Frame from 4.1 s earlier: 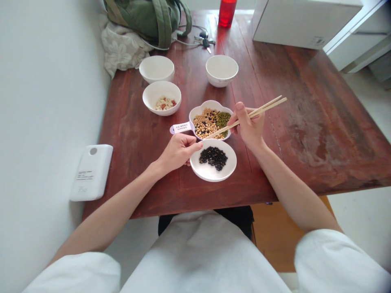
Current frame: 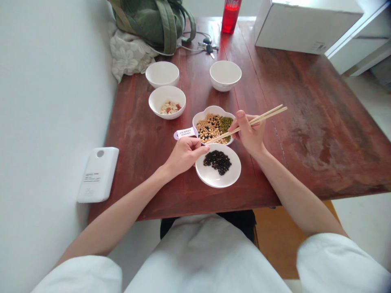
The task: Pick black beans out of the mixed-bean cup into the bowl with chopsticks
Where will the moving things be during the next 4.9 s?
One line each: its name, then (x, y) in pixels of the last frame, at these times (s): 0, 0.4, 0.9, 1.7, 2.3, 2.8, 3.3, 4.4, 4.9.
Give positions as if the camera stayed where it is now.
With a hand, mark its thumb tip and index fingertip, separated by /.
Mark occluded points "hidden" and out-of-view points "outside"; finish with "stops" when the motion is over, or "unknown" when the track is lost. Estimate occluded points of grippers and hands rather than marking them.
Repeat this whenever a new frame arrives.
pair of wooden chopsticks: (246, 125) (254, 119) (271, 112) (266, 117) (268, 117) (272, 114) (261, 114) (252, 119) (249, 119)
left hand: (211, 148)/(193, 156) (210, 149)/(192, 156) (209, 149)/(192, 157) (207, 150)/(193, 161) (208, 150)/(193, 161) (207, 151)/(192, 161) (209, 152)/(193, 161) (209, 148)/(204, 154) (209, 148)/(205, 154)
right hand: (239, 112)/(230, 132) (257, 101)/(242, 124) (271, 97)/(252, 124) (263, 100)/(249, 129) (265, 100)/(251, 130) (274, 96)/(256, 128) (252, 104)/(241, 121) (233, 116)/(231, 126) (234, 115)/(232, 128)

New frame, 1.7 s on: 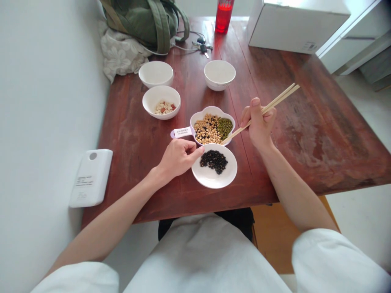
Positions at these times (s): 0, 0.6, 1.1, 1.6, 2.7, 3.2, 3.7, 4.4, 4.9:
pair of wooden chopsticks: (260, 114) (263, 114) (266, 112) (256, 112) (247, 117) stops
left hand: (203, 149)/(189, 161) (204, 149)/(189, 161) (203, 149)/(188, 160) (205, 150)/(189, 160) (205, 147)/(200, 153) stops
right hand: (257, 97)/(244, 127) (259, 97)/(247, 128) (268, 93)/(251, 126) (246, 101)/(236, 119) (228, 114)/(226, 124) (229, 113)/(227, 126) (231, 110)/(227, 122) (237, 108)/(231, 123) (233, 110)/(229, 123)

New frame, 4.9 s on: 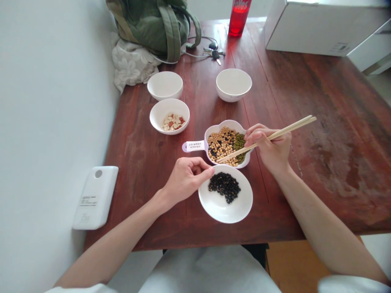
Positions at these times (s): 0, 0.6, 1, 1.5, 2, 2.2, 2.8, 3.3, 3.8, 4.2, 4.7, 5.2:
pair of wooden chopsticks: (266, 140) (268, 140) (266, 140) (266, 141) (266, 140) (267, 140) (268, 139) (267, 139) (270, 139) (274, 137) stops
right hand: (252, 131)/(246, 145) (251, 133)/(244, 145) (250, 133)/(244, 145) (246, 135)/(243, 148) (257, 134)/(247, 149) (258, 134)/(248, 148) (262, 132)/(249, 148) (262, 130)/(250, 147) (264, 131)/(251, 146) (267, 130)/(254, 145) (269, 131)/(255, 145) (273, 131)/(257, 146)

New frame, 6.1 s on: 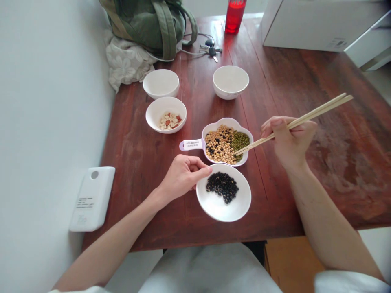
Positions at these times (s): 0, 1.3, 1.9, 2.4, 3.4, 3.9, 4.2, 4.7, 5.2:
pair of wooden chopsticks: (293, 125) (268, 131) (272, 129) (265, 132) (266, 134) (265, 140) (266, 138) (261, 138) (262, 142)
right hand: (271, 116)/(263, 137) (263, 116)/(256, 137) (264, 117)/(256, 135) (256, 120)/(249, 138) (262, 119)/(254, 139) (246, 132)/(242, 144) (248, 131)/(243, 143) (248, 130)/(241, 142) (246, 135)/(240, 148)

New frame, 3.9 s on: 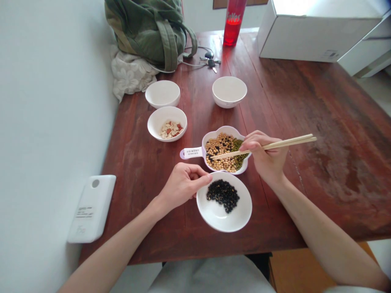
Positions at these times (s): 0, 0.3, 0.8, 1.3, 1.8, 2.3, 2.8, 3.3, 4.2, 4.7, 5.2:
pair of wooden chopsticks: (264, 148) (265, 147) (260, 147) (261, 150) (260, 149) (262, 148) (259, 147) (260, 146) (263, 144) (270, 143) (262, 145)
right hand: (246, 141)/(242, 152) (248, 140)/(243, 151) (247, 139)/(241, 150) (245, 144)/(241, 156) (246, 143)/(240, 155) (244, 143)/(241, 156) (243, 140)/(239, 153) (244, 137)/(241, 152) (252, 133)/(247, 149) (252, 133)/(248, 149) (246, 137)/(243, 152)

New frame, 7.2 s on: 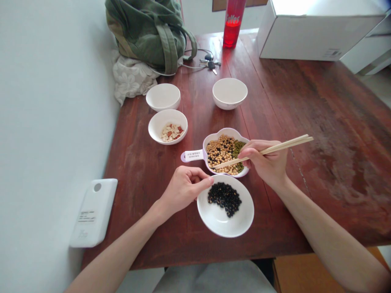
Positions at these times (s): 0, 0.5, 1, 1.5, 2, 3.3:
pair of wooden chopsticks: (263, 152) (262, 150) (265, 148) (271, 149) (267, 151) (280, 143)
right hand: (240, 148)/(241, 160) (243, 144)/(242, 156) (248, 138)/(246, 153) (265, 135)/(255, 152) (267, 136)/(254, 152) (280, 126)/(261, 143)

